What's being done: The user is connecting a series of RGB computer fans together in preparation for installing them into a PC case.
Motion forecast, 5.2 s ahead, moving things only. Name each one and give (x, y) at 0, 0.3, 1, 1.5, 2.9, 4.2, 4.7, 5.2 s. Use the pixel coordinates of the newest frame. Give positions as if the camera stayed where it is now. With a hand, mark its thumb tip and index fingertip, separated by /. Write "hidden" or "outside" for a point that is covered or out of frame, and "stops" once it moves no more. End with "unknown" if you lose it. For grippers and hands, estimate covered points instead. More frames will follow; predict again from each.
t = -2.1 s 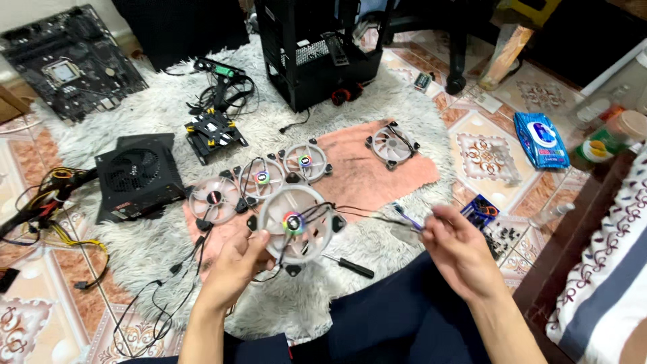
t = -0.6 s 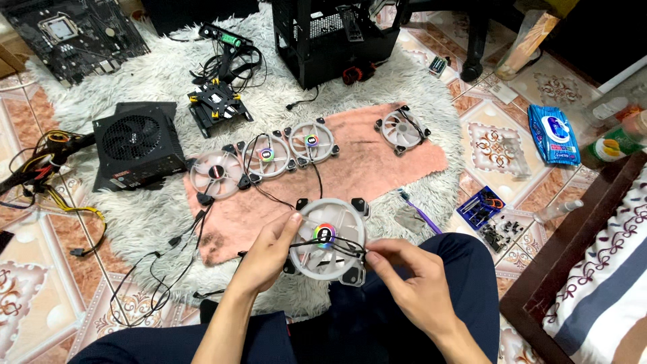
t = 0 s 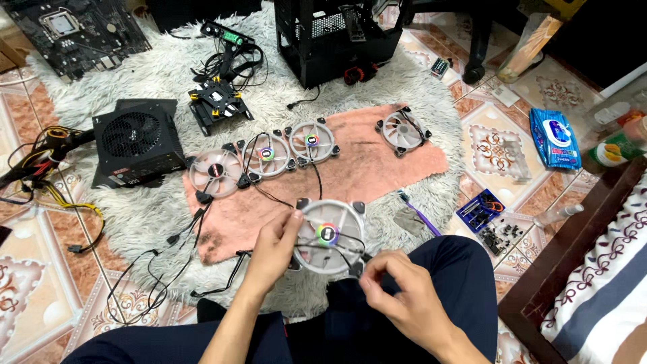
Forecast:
clear RGB case fan: (328, 236) (344, 241) (277, 210) (276, 232) (309, 268) (273, 262) (325, 207) (281, 195)
left hand: (299, 215)/(309, 221) (316, 221)/(319, 215) (249, 196)/(254, 186) (256, 199)/(269, 206) (279, 241)/(288, 250) (254, 226)/(266, 209) (342, 247)/(323, 171) (291, 228)/(264, 147)
right hand: (363, 279)/(367, 275) (335, 280)/(344, 232) (403, 263)/(398, 262) (355, 260)/(339, 234) (360, 304)/(353, 283) unknown

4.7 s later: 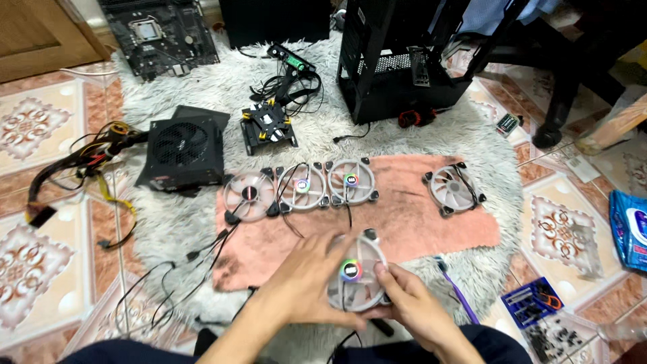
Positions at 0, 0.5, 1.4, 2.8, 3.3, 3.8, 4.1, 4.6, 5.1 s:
clear RGB case fan: (350, 270) (306, 243) (349, 184) (344, 175) (348, 179) stops
clear RGB case fan: (350, 180) (350, 179) (396, 180) stops
clear RGB case fan: (454, 188) (454, 188) (454, 188) (501, 174) outside (467, 238) (403, 320) (382, 296) (383, 291)
left hand: (360, 330)/(356, 231) (309, 282)/(300, 190) (354, 219)/(356, 143) (394, 204)/(389, 154) (339, 254)/(340, 216) (322, 298)/(325, 264) (350, 333)/(365, 298) (338, 319)/(338, 285) (342, 320)/(339, 289)
right hand: (378, 269)/(360, 272) (326, 197)/(370, 161) (395, 193)/(431, 161) (549, 192)/(499, 156) outside (463, 294)/(479, 196) outside/(438, 286) outside/(405, 333) outside/(362, 335)

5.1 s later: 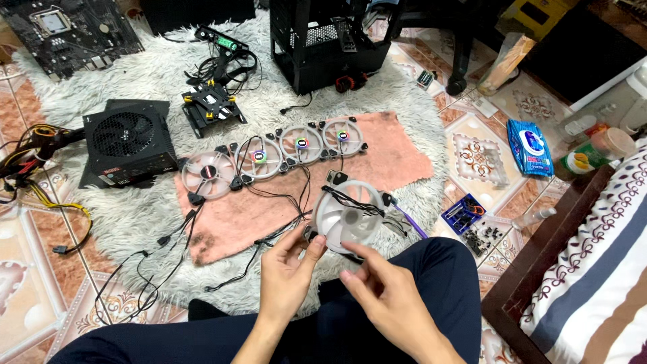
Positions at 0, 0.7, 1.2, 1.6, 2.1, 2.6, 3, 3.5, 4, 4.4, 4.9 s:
clear RGB case fan: (350, 215) (348, 223) (350, 225) (354, 227) (362, 232) (355, 228) (357, 230) (350, 226) (345, 225) (345, 227) (359, 224)
left hand: (322, 241)/(314, 221) (316, 242)/(314, 222) (320, 243)/(316, 225) (324, 247)/(317, 225) (338, 258)/(335, 236) (332, 253)/(328, 231) (335, 255)/(331, 234) (327, 250)/(323, 230) (316, 243)/(312, 226) (328, 253)/(327, 227) (330, 265)/(347, 255)
right hand: (343, 276)/(340, 246) (357, 280)/(357, 245) (364, 286)/(365, 241) (361, 273)/(367, 237) (335, 278)/(353, 223) (355, 274)/(359, 244) (346, 257)/(364, 233) (361, 261)/(355, 243) (341, 273)/(341, 246) (370, 243)/(379, 229) (376, 247)/(378, 231)

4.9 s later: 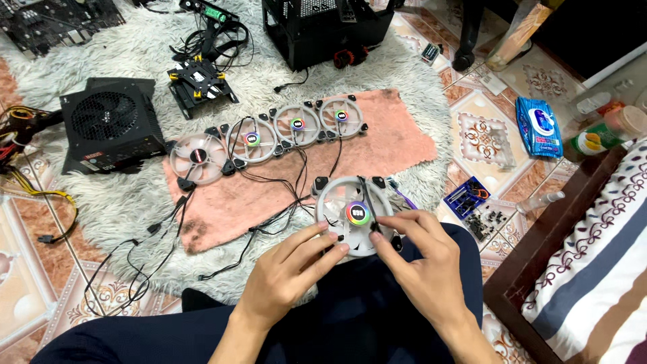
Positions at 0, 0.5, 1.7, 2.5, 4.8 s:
clear RGB case fan: (356, 213) (368, 222) (336, 230) (297, 194) (387, 112)
left hand: (325, 257)/(343, 246) (332, 270)/(353, 260) (296, 232)/(299, 210) (261, 211)/(257, 187) (381, 270)/(392, 259)
right hand: (375, 237)/(377, 220) (387, 241)/(394, 215) (454, 219)/(456, 203) (597, 212)/(599, 200) (452, 133)/(460, 121)

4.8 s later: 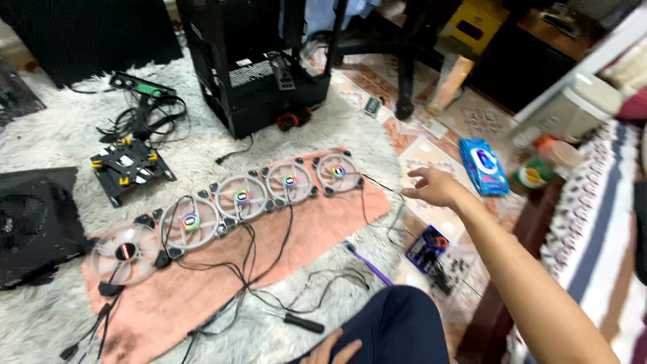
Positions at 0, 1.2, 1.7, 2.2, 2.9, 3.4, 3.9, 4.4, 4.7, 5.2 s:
left hand: (349, 355)/(359, 339) outside/(360, 339) outside/(359, 339) (235, 327)/(215, 316) (249, 326)/(249, 356) (136, 332)/(102, 355) (130, 350)/(108, 352) outside unknown
right hand: (402, 192)/(409, 176) (472, 110)/(473, 103) (413, 159)/(417, 144) (311, 296)/(299, 281) (268, 306)/(277, 306) (402, 218)/(402, 208) (376, 206)/(382, 216) (400, 194)/(405, 198) (398, 212)/(408, 206) (306, 330)/(306, 311)

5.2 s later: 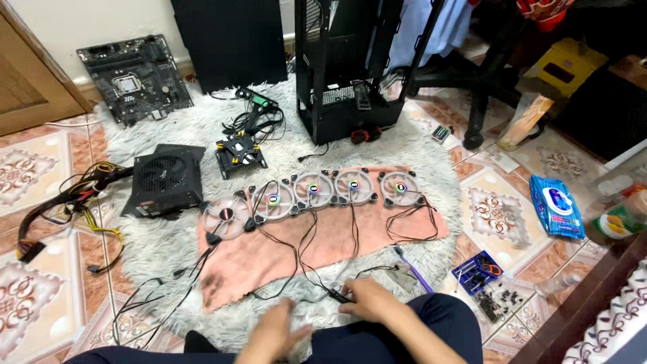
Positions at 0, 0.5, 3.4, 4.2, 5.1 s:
black fan controller hub: hidden hidden (410, 235) (295, 246) (291, 244)
black-handled screwdriver: (339, 296) (360, 294) hidden (365, 271) (350, 279)
left hand: (309, 323)/(292, 306) (290, 318)/(282, 300) (408, 232)/(396, 224) (292, 251)/(291, 239) (333, 259)/(334, 255)
right hand: (345, 307)/(347, 293) (371, 304)/(366, 283) (405, 215)/(406, 216) (342, 224)/(342, 225) (347, 290)/(350, 284)

